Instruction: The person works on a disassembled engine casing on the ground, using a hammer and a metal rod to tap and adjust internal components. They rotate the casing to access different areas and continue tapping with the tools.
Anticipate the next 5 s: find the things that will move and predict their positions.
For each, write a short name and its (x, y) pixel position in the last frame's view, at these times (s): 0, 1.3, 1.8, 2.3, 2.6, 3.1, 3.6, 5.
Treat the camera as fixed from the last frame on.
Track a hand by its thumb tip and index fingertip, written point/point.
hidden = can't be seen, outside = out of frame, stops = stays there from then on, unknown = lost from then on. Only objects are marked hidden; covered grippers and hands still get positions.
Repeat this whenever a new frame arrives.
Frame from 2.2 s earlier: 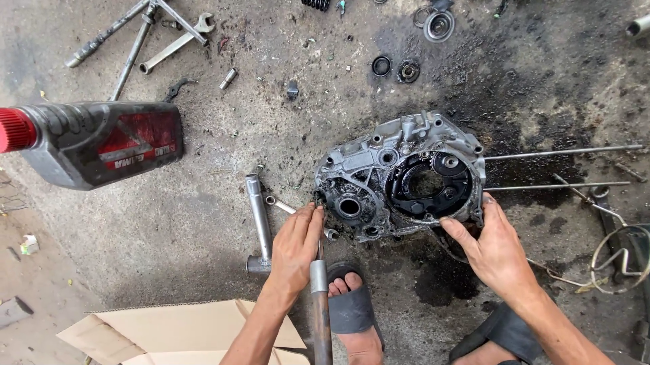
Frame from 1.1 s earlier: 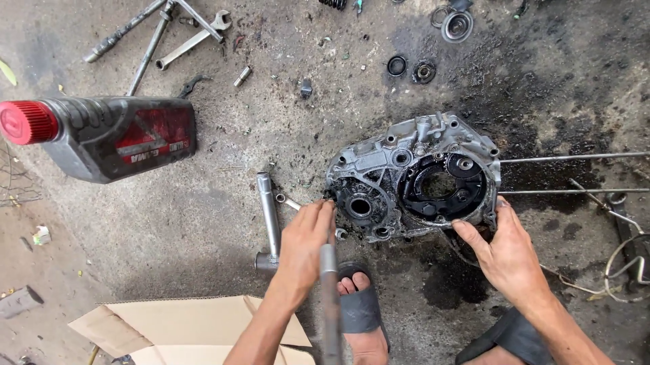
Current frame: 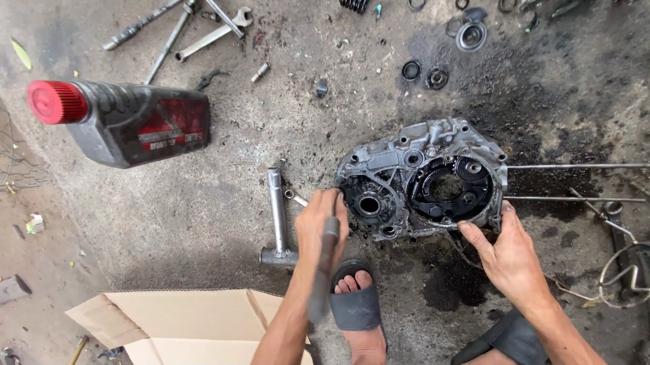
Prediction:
grey engine casing with two long studs: (421, 181) (437, 172) (432, 176) (421, 181) stops
long wooden-handled scraping knife: (329, 238) (267, 250) (320, 214) (313, 216) (321, 227) (304, 171) (312, 198) (302, 198)
left hand: (336, 198)/(339, 199) (294, 265)/(269, 234) (325, 241)/(328, 224) (318, 234)/(316, 233) (331, 245)/(324, 239) (314, 187)/(294, 159) (316, 219)/(305, 194) (314, 218)/(302, 195)
right hand: (464, 223)/(483, 205) (475, 214)/(494, 203) (468, 218)/(494, 207) (464, 221)/(479, 205) (463, 221)/(507, 200) (463, 220)/(509, 199) stops

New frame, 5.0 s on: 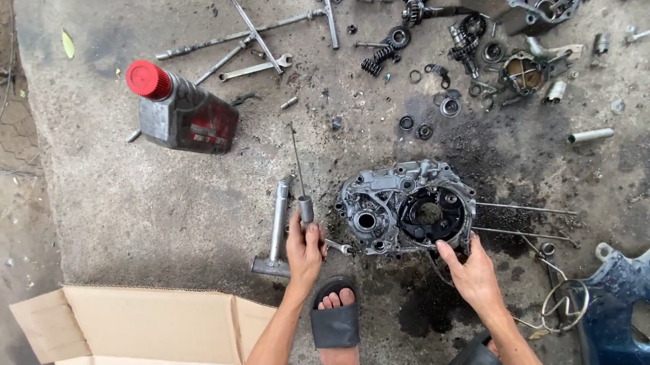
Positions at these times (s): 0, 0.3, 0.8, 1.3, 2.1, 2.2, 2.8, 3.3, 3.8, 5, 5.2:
grey engine casing with two long studs: (406, 209) (406, 210) (406, 210) (406, 209) (444, 183) (444, 179) (396, 174) (397, 177) (395, 171) (395, 192) (394, 192)
long wooden-handled scraping knife: (306, 209) (319, 206) (306, 239) (308, 243) (325, 226) (327, 219) (291, 217) (289, 225) (293, 245) (274, 260) (273, 263)
left hand: (314, 227)/(305, 207) (320, 225)/(326, 234) (312, 258)/(304, 233) (302, 214)/(283, 178) (332, 231)/(323, 193) (340, 222)/(346, 190) (335, 215)/(342, 205) (336, 215)/(341, 203) (334, 234)/(344, 224) (323, 233)/(337, 207) (322, 237)/(336, 210)
right hand: (440, 242)/(474, 234) (440, 243)/(472, 235) (439, 244)/(450, 237) (437, 228)/(447, 234) (491, 177)/(520, 151) (487, 170)/(512, 144) (415, 140)/(420, 110) (416, 144)/(426, 112) (412, 135)/(422, 119) (407, 167)/(442, 160) (405, 168)/(438, 161)

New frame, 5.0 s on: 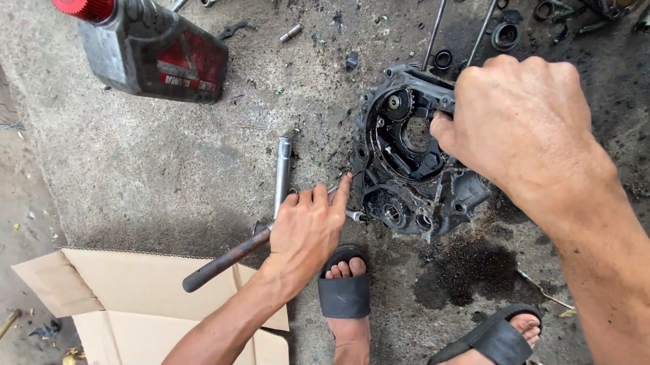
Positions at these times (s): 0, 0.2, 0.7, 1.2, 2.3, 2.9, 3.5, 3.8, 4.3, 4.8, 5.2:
grey engine casing with two long studs: (418, 154) (418, 154) (414, 153) (415, 152) (409, 168) (416, 196) (444, 199) (452, 201) (458, 202) (461, 203) (446, 206)
long wooden-handled scraping knife: (269, 233) (267, 237) (267, 238) (270, 241) (265, 219) (304, 254) (346, 278) (364, 280) (293, 178) (287, 245) (311, 251)
left hand: (327, 202)/(345, 171) (325, 207)/(344, 174) (326, 209)/(345, 176) (328, 209)/(346, 176) (324, 206)/(332, 208) (354, 230)/(368, 224) (378, 228)/(391, 230) (390, 219)/(402, 224) (287, 142)/(282, 111) (344, 238)/(368, 203) (365, 227)/(371, 205)
right hand: (438, 122)/(487, 112) (436, 122)/(483, 113) (435, 121)/(476, 112) (434, 122)/(473, 114) (435, 146)/(485, 136) (454, 208)/(509, 188) (488, 219)/(546, 204) (501, 220)/(561, 208) (514, 217)/(571, 212) (513, 225)/(570, 214) (479, 236)/(544, 225)

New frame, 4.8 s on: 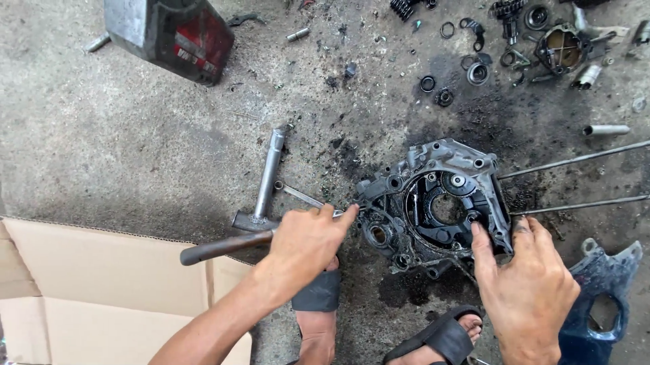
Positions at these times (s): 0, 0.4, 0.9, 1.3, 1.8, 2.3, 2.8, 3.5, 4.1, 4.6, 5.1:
grey engine casing with two long studs: (435, 209) (425, 209) (424, 207) (413, 205) (416, 200) (413, 198) (417, 196) (407, 205) (398, 210) (431, 203) (424, 190)
long wooden-handled scraping knife: (272, 236) (296, 243) (269, 222) (268, 247) (274, 242) (273, 255) (273, 254) (263, 251) (257, 238) (292, 242) (279, 214)
left hand: (328, 233)/(353, 202) (349, 224)/(356, 205) (342, 217)/(359, 212) (336, 224)/(350, 198) (344, 220)/(357, 198) (339, 234)/(350, 208) (337, 223)/(351, 197) (330, 224)/(344, 201) (314, 239)/(324, 235) (323, 210)/(335, 188) (347, 193)/(380, 165)
right hand: (476, 229)/(519, 223) (451, 236)/(502, 229) (456, 234)/(503, 224) (432, 232)/(488, 224) (431, 229)/(488, 224) (425, 229)/(478, 219) (430, 223)/(485, 213) (417, 242)/(470, 227) (415, 249)/(469, 233) (466, 228)/(511, 211) (440, 205)/(493, 190)

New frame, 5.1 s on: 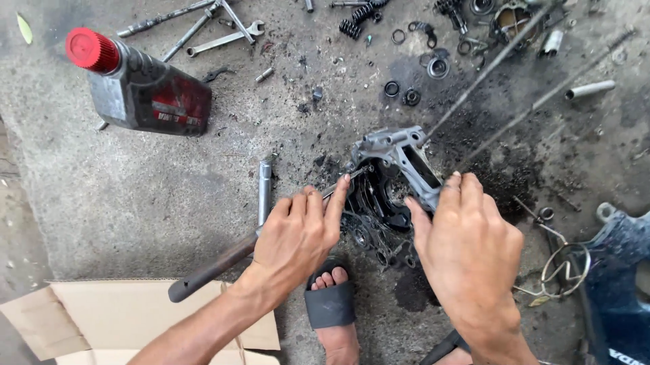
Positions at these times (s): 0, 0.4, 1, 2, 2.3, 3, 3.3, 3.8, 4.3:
grey engine casing with two long studs: (391, 191) (381, 183) (377, 181) (372, 185) (374, 185) (376, 195) (383, 196) (367, 202) (387, 201)
long wooden-handled scraping knife: (259, 238) (259, 232) (257, 239) (250, 251) (259, 267) (269, 287) (265, 285) (258, 267) (257, 280)
left hand: (321, 208)/(345, 176) (311, 194)/(344, 163) (311, 199)/(333, 165) (313, 207)/(326, 170) (317, 224)/(331, 187) (338, 263)/(341, 265) (325, 260)/(342, 235) (331, 268)/(321, 261) (322, 252)/(336, 234)
right hand: (408, 202)/(456, 178) (394, 195)/(441, 168) (389, 194)/(435, 165) (387, 201)/(432, 173) (389, 200)/(433, 171) (393, 215)/(440, 194) (400, 219)/(449, 196) (382, 232)/(426, 208) (410, 233)/(455, 206)

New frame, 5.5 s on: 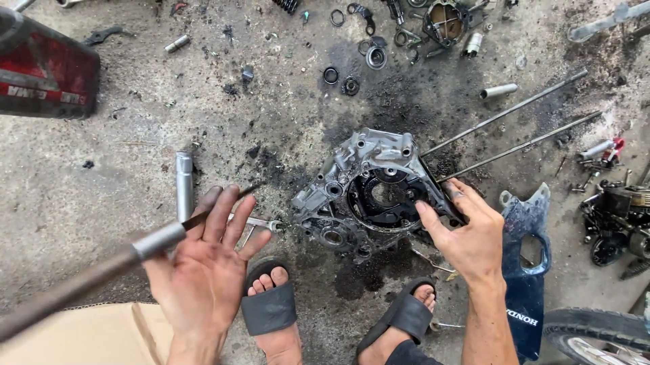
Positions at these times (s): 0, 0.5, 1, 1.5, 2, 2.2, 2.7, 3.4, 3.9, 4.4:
grey engine casing with two long studs: (371, 198) (369, 197) (351, 215) (349, 206) (356, 218) (365, 238) (386, 238) (370, 225) (365, 235) (361, 241)
long wooden-handled scraping knife: (152, 245) (206, 267) (204, 247) (266, 147) (277, 177) (246, 242) (228, 313) (239, 311) (278, 319) (279, 358)
left hand: (134, 239)/(214, 193) (252, 262)/(278, 240) (255, 202)/(263, 172) (311, 122)/(321, 103) (325, 147)/(332, 121) (288, 209)/(306, 173) (291, 273)/(298, 247) (305, 262)/(312, 243) (347, 281)/(355, 262) outside/(350, 287)
right hand: (420, 208)/(446, 185) (452, 201)/(438, 211) (419, 236)/(430, 206) (405, 220)/(413, 200) (449, 221)/(468, 156) (494, 224)/(492, 174) (478, 166)/(504, 169) (489, 179)/(469, 180) (475, 204)/(455, 200) (467, 217)/(445, 208)

